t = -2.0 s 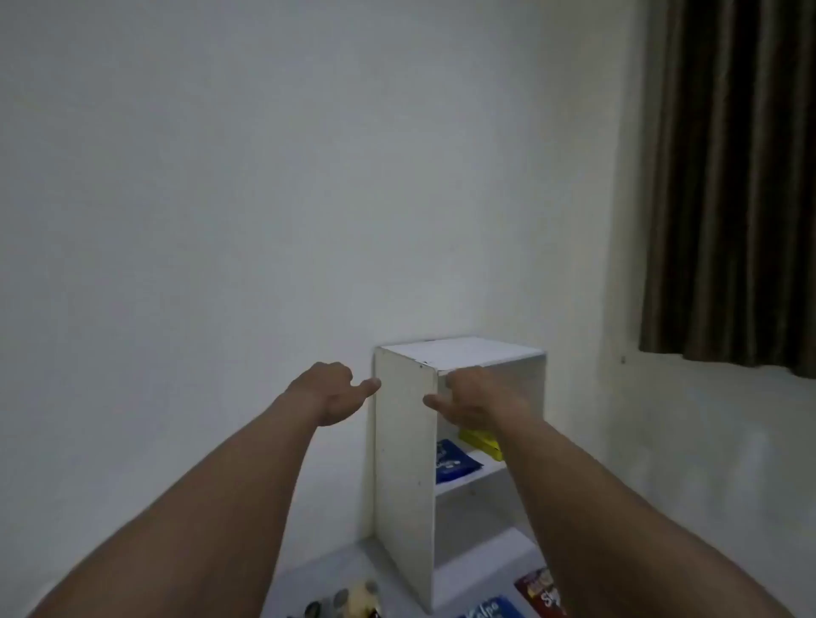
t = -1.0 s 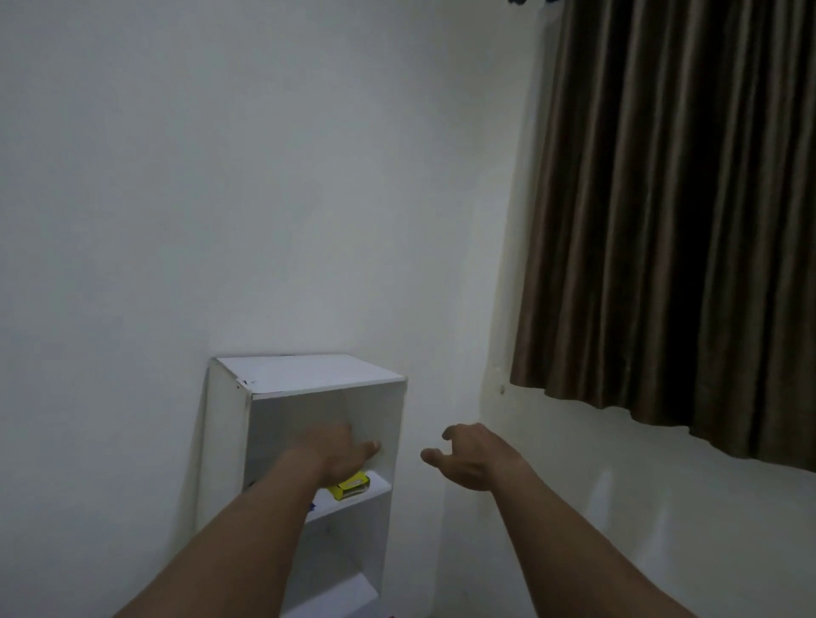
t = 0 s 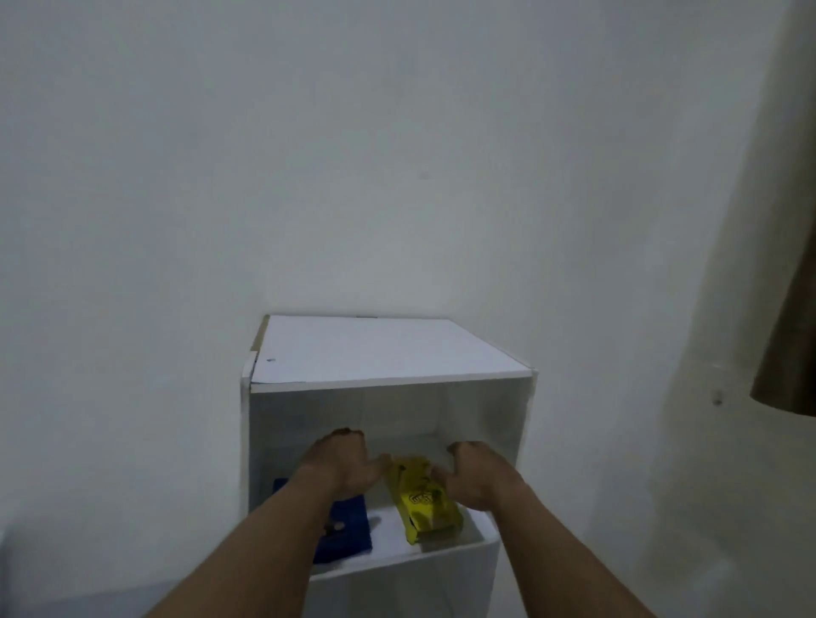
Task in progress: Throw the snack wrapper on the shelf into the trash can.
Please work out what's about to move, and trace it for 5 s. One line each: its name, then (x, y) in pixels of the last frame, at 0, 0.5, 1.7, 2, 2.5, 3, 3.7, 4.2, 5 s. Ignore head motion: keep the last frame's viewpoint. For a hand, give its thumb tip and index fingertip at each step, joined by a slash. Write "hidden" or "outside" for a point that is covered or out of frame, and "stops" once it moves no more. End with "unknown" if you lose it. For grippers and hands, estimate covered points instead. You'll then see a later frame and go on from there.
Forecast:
blue Kalpa snack pouch: (339, 525) (339, 525) (337, 511) (348, 508) (402, 602) outside outside outside outside
yellow snack box: (422, 498) (422, 498) (403, 493) (414, 494) (539, 589) outside outside outside outside
left hand: (397, 452)/(362, 456) (346, 506)/(316, 491) (327, 466)/(325, 460) (334, 461)/(347, 444) (385, 561)/(401, 529) outside outside outside outside
right hand: (431, 468)/(450, 462) (400, 489)/(412, 467) (400, 463)/(408, 435) (426, 460)/(428, 436) (551, 590)/(536, 541) outside outside outside outside

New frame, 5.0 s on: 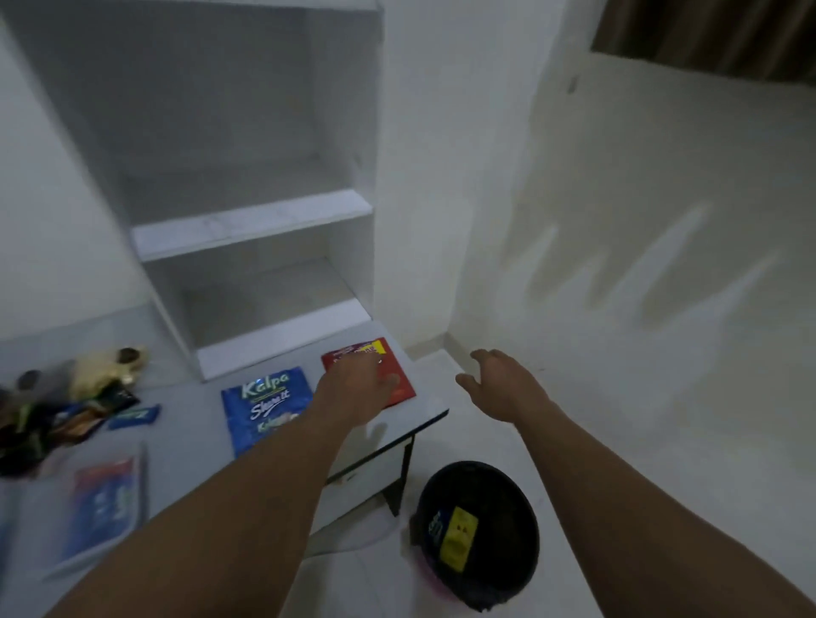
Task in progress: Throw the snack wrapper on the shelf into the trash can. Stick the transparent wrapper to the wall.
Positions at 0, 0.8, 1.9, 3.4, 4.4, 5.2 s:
blue Kalpa snack pouch: (268, 410) (268, 410) (293, 390) (478, 496) hidden hidden
red Beng-Beng snack pouch: (379, 370) (379, 370) (366, 367) (530, 514) (513, 560) hidden
left hand: (396, 377)/(383, 373) (276, 398)/(248, 379) (272, 371)/(271, 354) (474, 474)/(480, 457) (463, 382)/(426, 358) outside
right hand: (461, 373)/(477, 351) (351, 367)/(357, 340) (368, 347)/(350, 319) (537, 500)/(537, 467) (514, 385)/(526, 365) (50, 308)/(133, 277)

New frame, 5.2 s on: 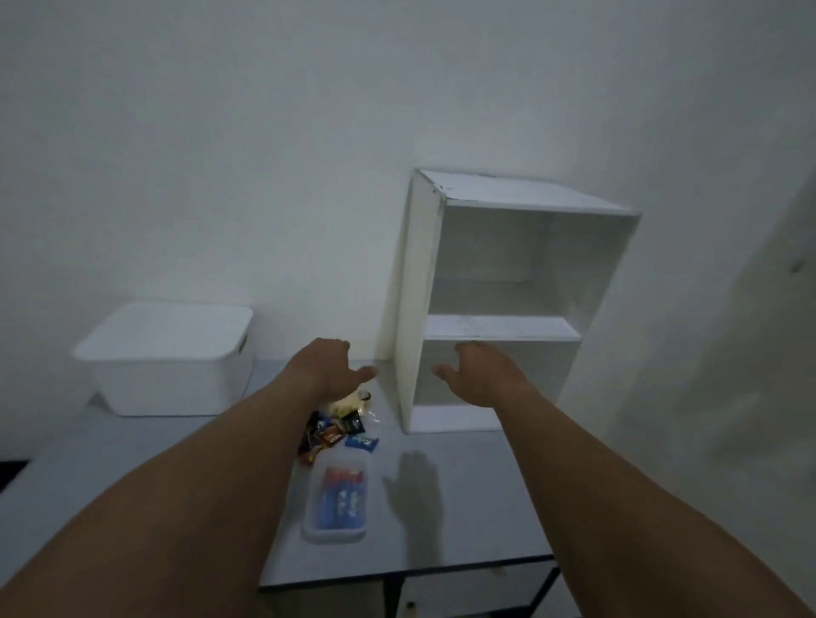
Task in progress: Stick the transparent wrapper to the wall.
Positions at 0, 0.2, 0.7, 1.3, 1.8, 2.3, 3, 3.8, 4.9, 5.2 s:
clear bag of orange snacks: (256, 416) (256, 416) (256, 416) (256, 416) (284, 386) (271, 380) (266, 335) (258, 280) (259, 249) (265, 246)
left hand: (377, 366)/(345, 340) (324, 356)/(293, 333) (290, 356)/(267, 341) (272, 375)/(273, 365) (272, 386)/(275, 379) (264, 363)/(267, 365) (269, 316)/(267, 319) (266, 257)/(265, 260) (273, 223)/(273, 225) (266, 222)/(267, 226)
right hand: (436, 365)/(461, 356) (380, 353)/(403, 340) (326, 350)/(341, 339) (307, 370)/(307, 364) (294, 393)/(297, 382) (306, 372)/(299, 375) (288, 311)/(287, 314) (290, 261)/(289, 263) (296, 229)/(296, 229) (301, 229)/(300, 227)

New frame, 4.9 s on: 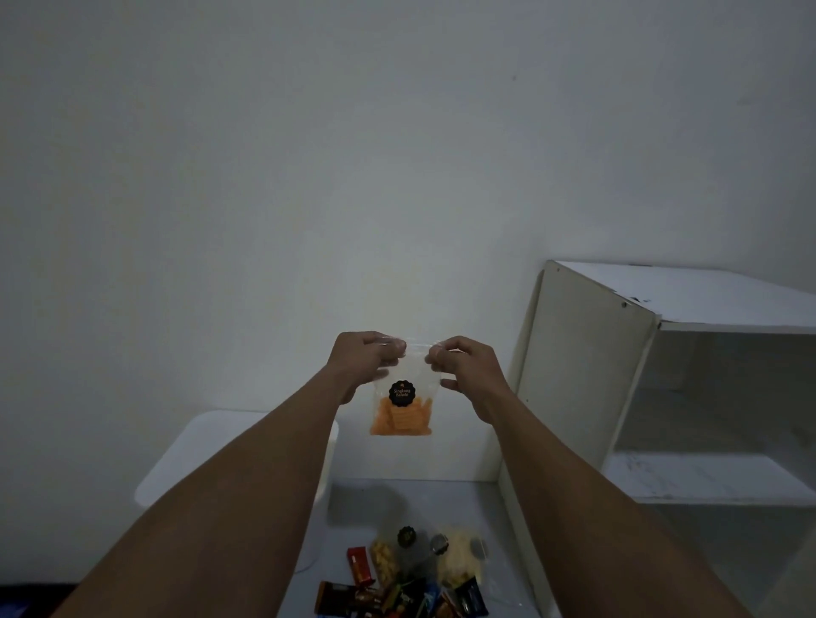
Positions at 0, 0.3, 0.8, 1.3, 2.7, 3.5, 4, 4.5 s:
clear bag of orange snacks: (402, 394) (409, 390) (405, 383) (409, 376) (421, 373) (407, 372) (418, 376) (404, 379)
left hand: (404, 345)/(402, 346) (395, 343)/(393, 345) (406, 336)/(407, 339) (400, 325)/(398, 332) (410, 322)/(411, 327) (408, 321)/(407, 326) (410, 328)/(405, 338) (406, 345)/(411, 343)
right hand: (434, 354)/(434, 354) (441, 353)/(440, 351) (428, 346)/(431, 346) (428, 335)/(428, 338) (439, 329)/(437, 335) (434, 330)/(430, 336) (430, 341)/(421, 343) (427, 357)/(417, 360)

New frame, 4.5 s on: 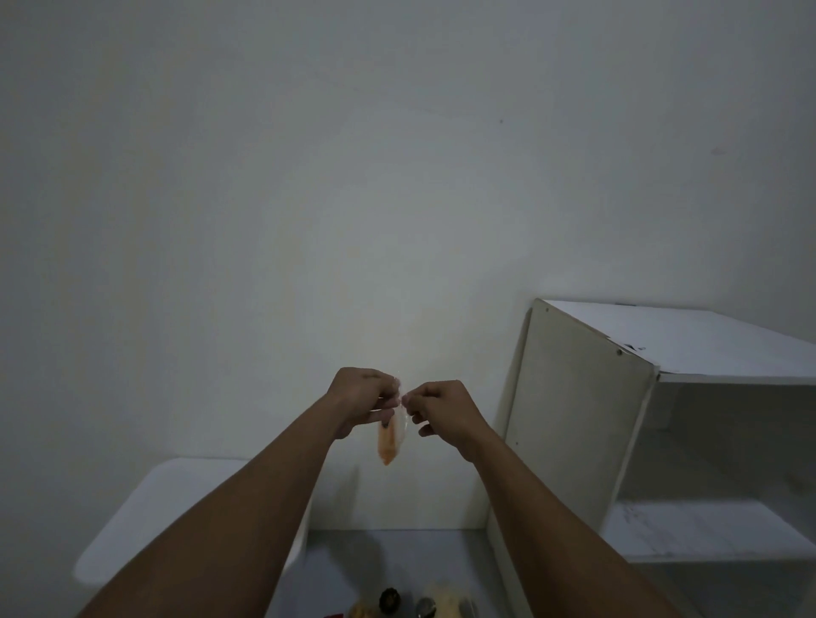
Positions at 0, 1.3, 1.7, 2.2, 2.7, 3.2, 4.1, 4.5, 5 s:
clear bag of orange snacks: (390, 431) (386, 480) (368, 512) (366, 517) stops
clear bag of golden snacks: (385, 603) (385, 603) (385, 603) (385, 603) (385, 603) (387, 596) (412, 470) (415, 455) (415, 436)
left hand: (392, 393)/(398, 390) (370, 470)/(373, 472) (350, 504)/(352, 505) (347, 513)/(348, 514) (375, 561)/(377, 555) (380, 566)/(386, 572) (409, 425)/(409, 430) (409, 403)/(408, 406) (402, 378)/(404, 383)
right hand: (414, 406)/(404, 410) (410, 462)/(407, 466) (390, 498)/(390, 501) (391, 503)/(390, 504) (404, 544)/(411, 527) (407, 561)/(415, 575) (435, 426)/(434, 427) (437, 408)/(435, 410) (439, 380)/(439, 385)

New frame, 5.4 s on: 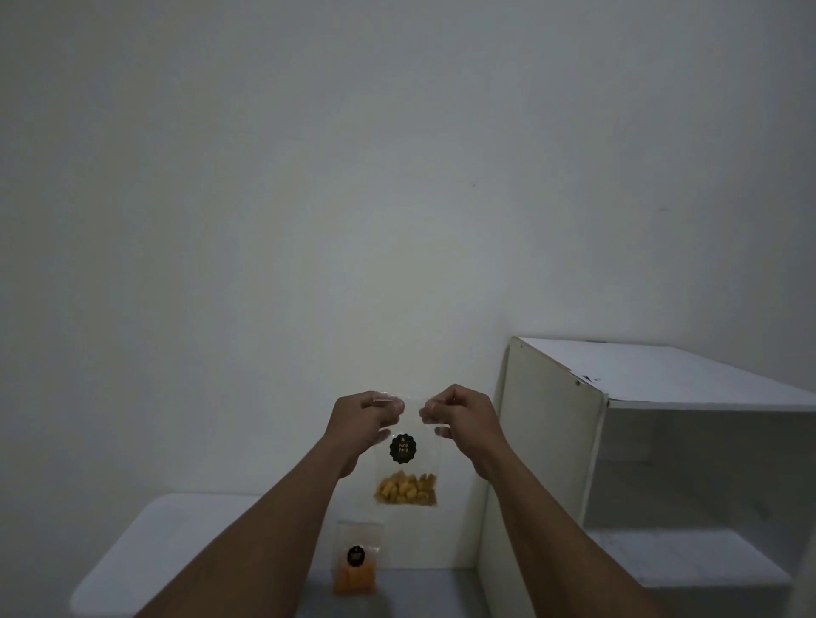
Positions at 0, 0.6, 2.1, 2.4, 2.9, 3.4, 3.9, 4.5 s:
left hand: (401, 405)/(400, 406) (410, 399)/(410, 405) (405, 390)/(407, 395) (405, 393)/(410, 398) (411, 393)/(403, 415) (406, 413)/(405, 418) (401, 424)/(401, 422) (409, 400)/(410, 402)
right hand: (430, 407)/(430, 410) (424, 408)/(422, 412) (439, 402)/(436, 406) (437, 402)/(436, 409) (428, 413)/(427, 417) (418, 420)/(419, 424) (399, 415)/(407, 424) (411, 408)/(410, 413)

